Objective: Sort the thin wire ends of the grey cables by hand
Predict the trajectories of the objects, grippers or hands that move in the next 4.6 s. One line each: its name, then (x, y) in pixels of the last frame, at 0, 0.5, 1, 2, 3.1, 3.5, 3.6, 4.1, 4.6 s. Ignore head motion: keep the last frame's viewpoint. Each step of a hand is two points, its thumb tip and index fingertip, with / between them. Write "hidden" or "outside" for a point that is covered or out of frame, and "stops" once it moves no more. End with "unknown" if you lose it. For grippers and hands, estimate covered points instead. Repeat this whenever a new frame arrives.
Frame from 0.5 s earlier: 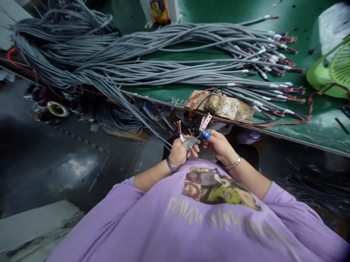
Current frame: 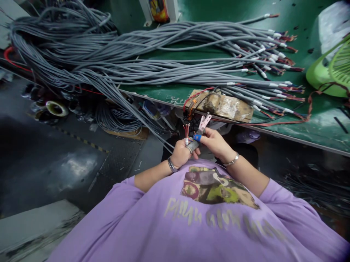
bunch of grey cables with thin coloured wire ends: (186, 140) (185, 140) (181, 140) (178, 138) (184, 140) (183, 138) stops
left hand: (202, 142)/(199, 152) (199, 140)/(198, 147) (195, 138)/(195, 146) (193, 137)/(193, 144) (201, 141)/(200, 148) (199, 136)/(199, 143) (199, 135)/(199, 143) (199, 136)/(199, 145) (196, 136)/(196, 142)
right hand: (193, 136)/(197, 137) (196, 131)/(203, 136) (196, 137)/(200, 138) (213, 122)/(209, 131) (214, 111)/(201, 123) (211, 110)/(200, 123) (211, 109)/(199, 122) (216, 109)/(201, 121) (210, 113)/(203, 123)

